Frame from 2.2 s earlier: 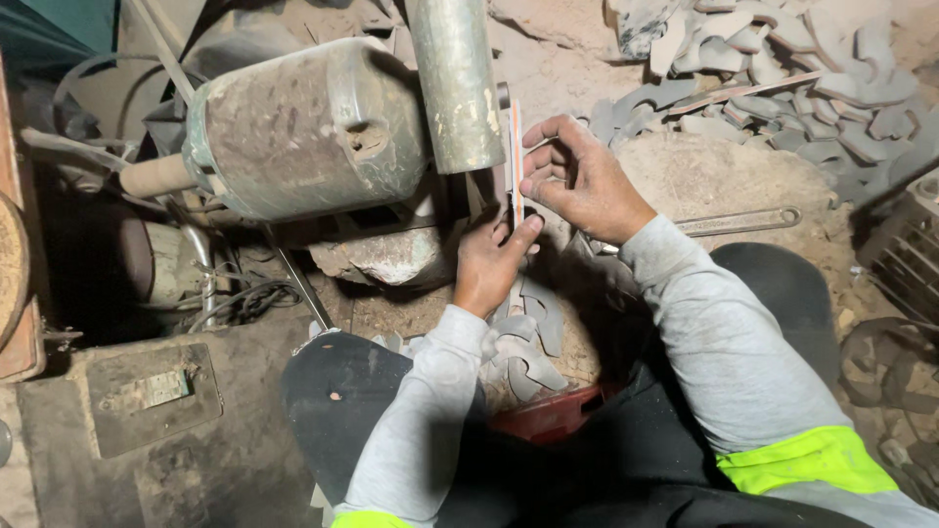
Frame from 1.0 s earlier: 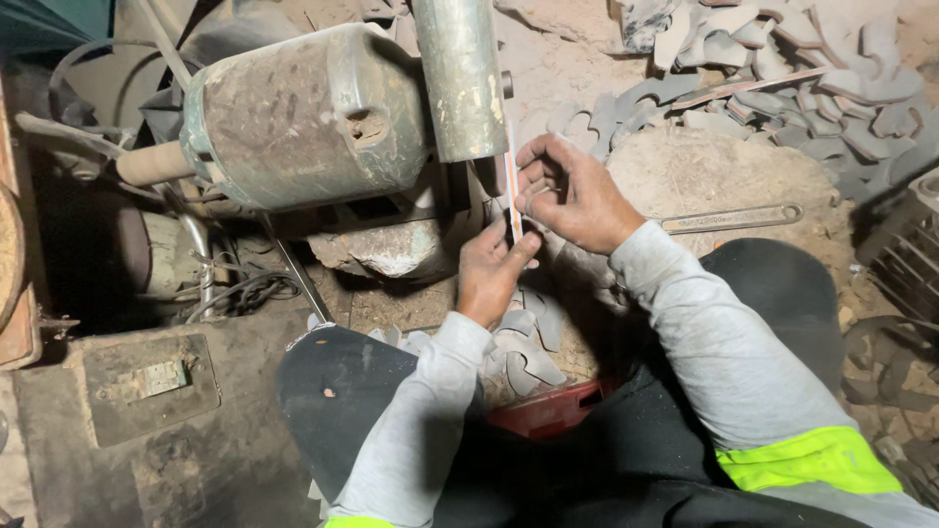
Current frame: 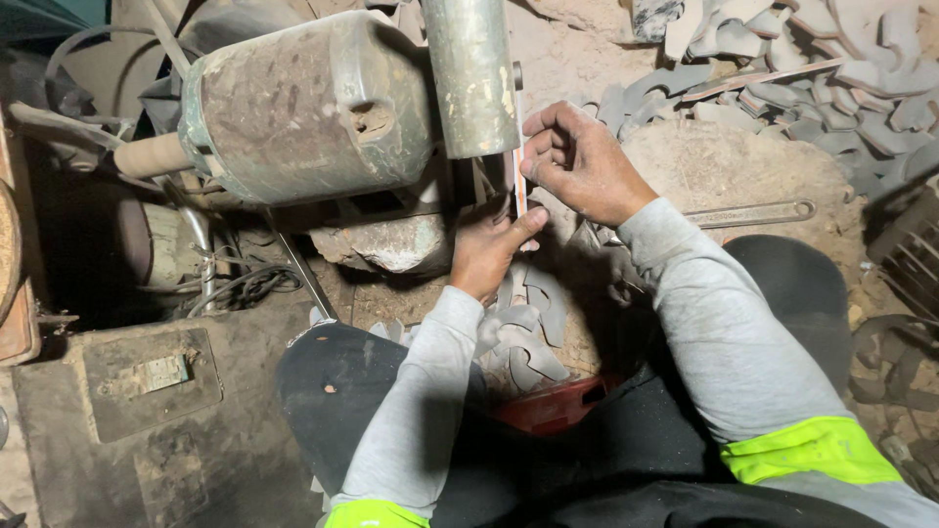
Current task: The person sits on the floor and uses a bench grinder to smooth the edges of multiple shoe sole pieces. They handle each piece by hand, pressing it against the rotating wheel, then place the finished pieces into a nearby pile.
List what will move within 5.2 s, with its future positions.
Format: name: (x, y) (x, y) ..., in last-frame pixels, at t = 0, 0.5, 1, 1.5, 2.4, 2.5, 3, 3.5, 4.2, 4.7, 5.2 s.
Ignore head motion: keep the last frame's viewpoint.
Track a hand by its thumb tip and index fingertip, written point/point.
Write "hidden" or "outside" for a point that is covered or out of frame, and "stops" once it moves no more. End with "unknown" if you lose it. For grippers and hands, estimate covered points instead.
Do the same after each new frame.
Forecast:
curved grey sole piece with orange-striped edge: (519, 169) (525, 209) (519, 189) (548, 207) (422, 243) (411, 232) (348, 246) (322, 275) (511, 268) (573, 214) (543, 152)
left hand: (538, 217)/(529, 186) (558, 276)/(538, 229) (542, 247)/(533, 205) (539, 261)/(507, 215) (454, 303)/(390, 264) (449, 309)/(415, 266) (407, 307)/(374, 263) (404, 319)/(370, 295) (460, 313)/(455, 267) (572, 277)/(541, 222) (558, 211)/(552, 179)
right hand: (528, 166)/(529, 137) (542, 237)/(541, 202) (530, 206)/(530, 172) (566, 228)/(543, 180) (684, 305)/(665, 272) (699, 322)/(670, 281) (751, 422)/(682, 423) outside/(907, 479) (701, 505)/(822, 384) (590, 232)/(584, 195) (550, 170)/(545, 119)

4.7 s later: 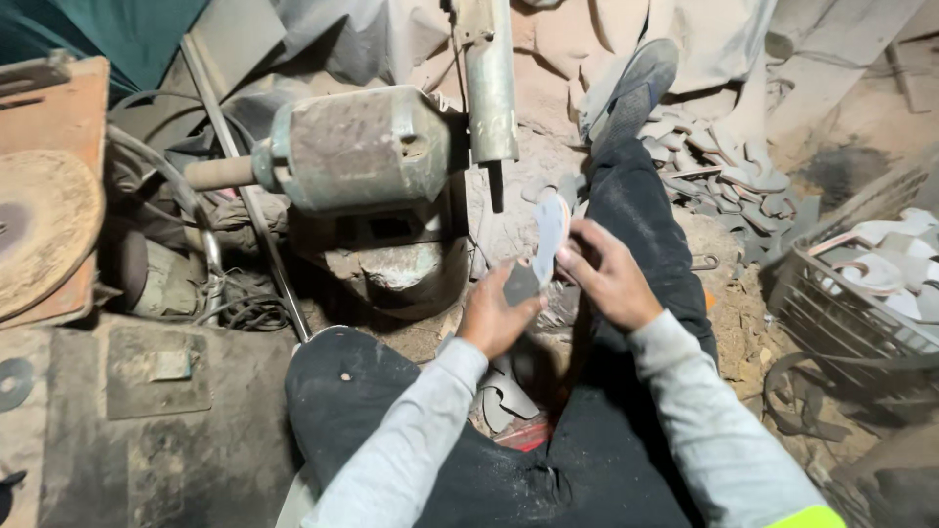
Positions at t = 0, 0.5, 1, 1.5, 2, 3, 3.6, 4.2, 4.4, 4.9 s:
curved grey sole piece with orange-striped edge: (544, 246) (521, 205) (516, 214) (515, 214) (516, 226) (541, 265) (541, 250) (523, 217) (520, 217) (527, 228)
left hand: (544, 299)/(519, 257) (532, 250)/(526, 229) (525, 245)/(524, 224) (524, 242)/(524, 227) (524, 268)/(527, 254) (520, 302)/(503, 263) (548, 292)/(524, 257) (528, 257)/(531, 239) (523, 253)/(530, 250) (532, 268)/(513, 235)
right hand: (558, 254)/(552, 230) (528, 214)/(524, 180) (519, 209)/(520, 182) (517, 206)/(517, 183) (518, 222)/(521, 192) (558, 266)/(543, 236) (563, 235)/(581, 236) (525, 224)/(532, 206) (521, 219)/(526, 198) (525, 240)/(528, 213)

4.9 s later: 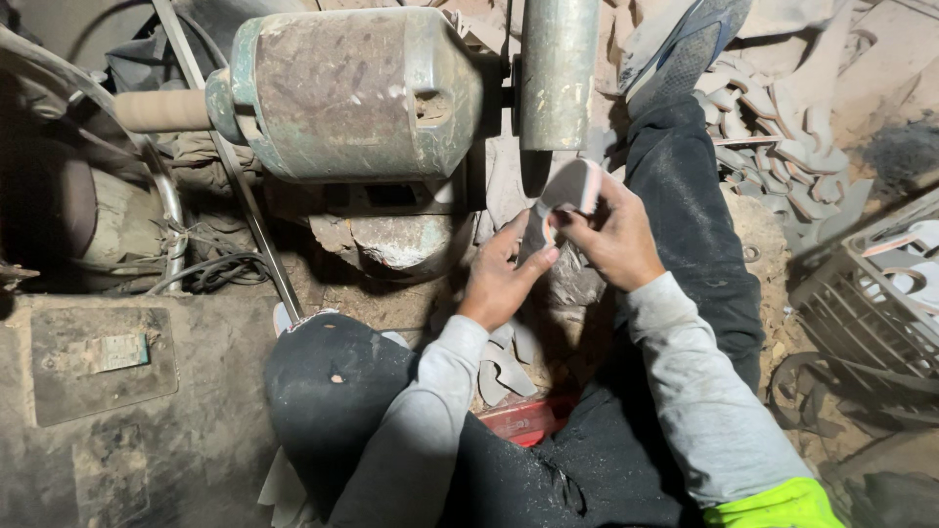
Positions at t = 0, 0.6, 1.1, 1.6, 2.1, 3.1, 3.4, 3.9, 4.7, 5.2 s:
curved grey sole piece with orange-striped edge: (556, 201) (551, 191) (548, 218) (549, 192) (536, 237) (540, 244) (548, 213) (548, 235) (541, 238) (546, 201)
left hand: (557, 250)/(536, 205) (554, 234)/(557, 202) (558, 263)/(525, 222) (553, 232)/(557, 203) (546, 285)/(550, 274) (548, 292)/(549, 279) (551, 259)/(558, 243) (550, 292)/(544, 262) (545, 287)/(527, 258) (549, 242)/(553, 205)
right hand: (553, 218)/(561, 183) (552, 192)/(565, 170) (550, 232)/(554, 208) (551, 193)/(560, 167) (545, 254)/(543, 235) (543, 263)/(543, 241) (553, 219)/(562, 204) (548, 253)/(556, 220) (547, 250)/(548, 234) (549, 200)/(560, 178)

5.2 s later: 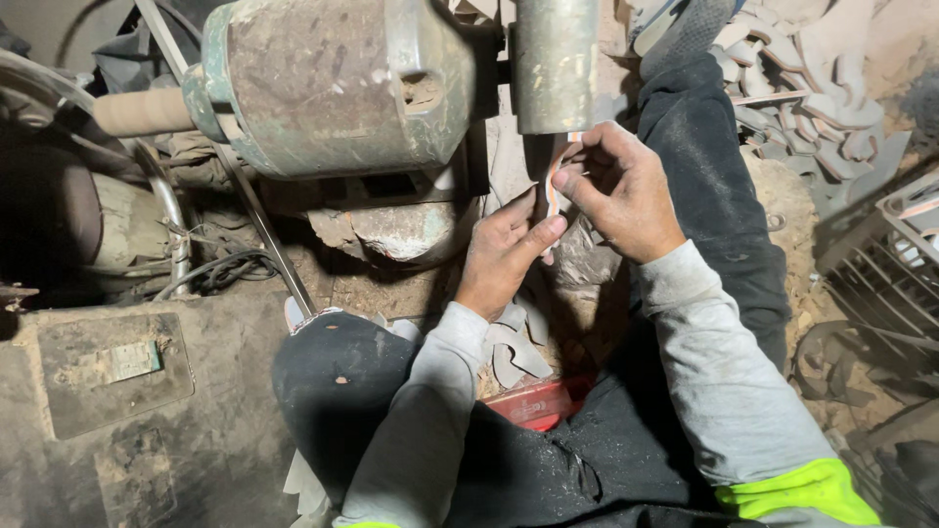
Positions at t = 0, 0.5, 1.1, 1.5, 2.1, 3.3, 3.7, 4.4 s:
curved grey sole piece with orange-striped edge: (555, 179) (551, 181) (544, 242) (555, 241) (547, 248) (207, 397) hidden hidden
left hand: (560, 224)/(562, 183) (560, 212)/(569, 189) (556, 296)/(548, 270) (548, 290)/(513, 255) (567, 307)/(540, 273) (224, 407)/(194, 407) (294, 409)/(273, 406) (566, 281)/(547, 242)
right hand: (558, 178)/(568, 154) (558, 170)/(563, 145) (544, 261)/(545, 244) (568, 261)/(556, 251) (551, 255)/(558, 219) (507, 326)/(513, 314) (500, 329)/(503, 307) (469, 330)/(481, 306)

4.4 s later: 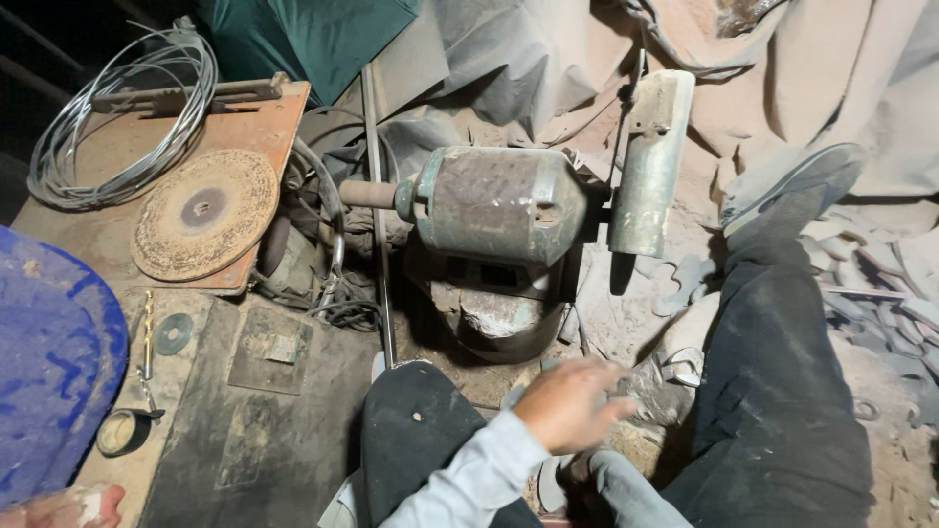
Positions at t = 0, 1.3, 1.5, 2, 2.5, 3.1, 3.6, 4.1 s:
curved grey sole piece with orange-striped edge: hidden (660, 301) (664, 302) (669, 336) (666, 311) (655, 330) (707, 276) (704, 269)
left hand: (634, 404)/(622, 367) (688, 362)/(691, 376) (686, 354)/(692, 370) (674, 389)/(652, 396) (679, 389)/(673, 373) (688, 390)/(692, 377) (758, 289)/(797, 281) (746, 271)/(780, 254)
right hand: (530, 437)/(545, 420) (655, 278)/(655, 288) (653, 268)/(657, 276) (662, 308)/(652, 319) (679, 291)/(684, 289) (648, 347)/(658, 333) (662, 293)/(675, 284) (669, 302)/(662, 282)

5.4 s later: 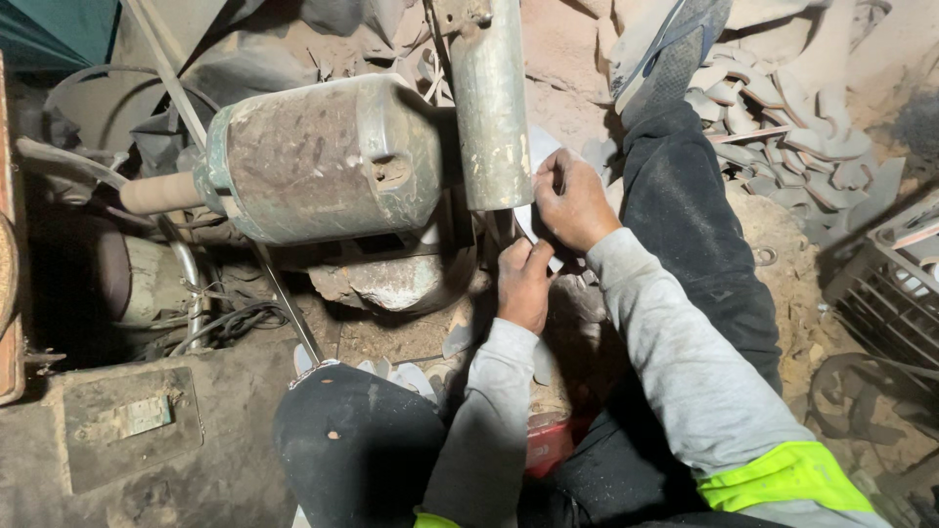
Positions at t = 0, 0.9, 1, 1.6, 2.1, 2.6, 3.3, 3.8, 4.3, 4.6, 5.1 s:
curved grey sole piece with orange-striped edge: (534, 198) (559, 256) (570, 260) (546, 283) (563, 241) (540, 219) (540, 262) (547, 232) (544, 218) (542, 218) (546, 210)
left hand: (547, 244)/(548, 262) (632, 285)/(630, 294) (620, 292)/(618, 298) (540, 301)/(537, 311) (557, 289)/(555, 277) (532, 262)/(544, 269) (531, 304)/(529, 296) (610, 287)/(608, 304) (618, 275)/(612, 293) (618, 274)/(612, 292) (594, 276)/(600, 285)
right hand: (539, 180)/(543, 177) (560, 249)/(561, 254) (576, 248)/(571, 255) (563, 288)/(552, 257) (569, 235)/(572, 220) (537, 192)/(547, 189) (544, 245)/(545, 216) (547, 222)/(550, 215) (544, 205)/(551, 199) (541, 202)/(550, 198) (537, 187)/(547, 185)

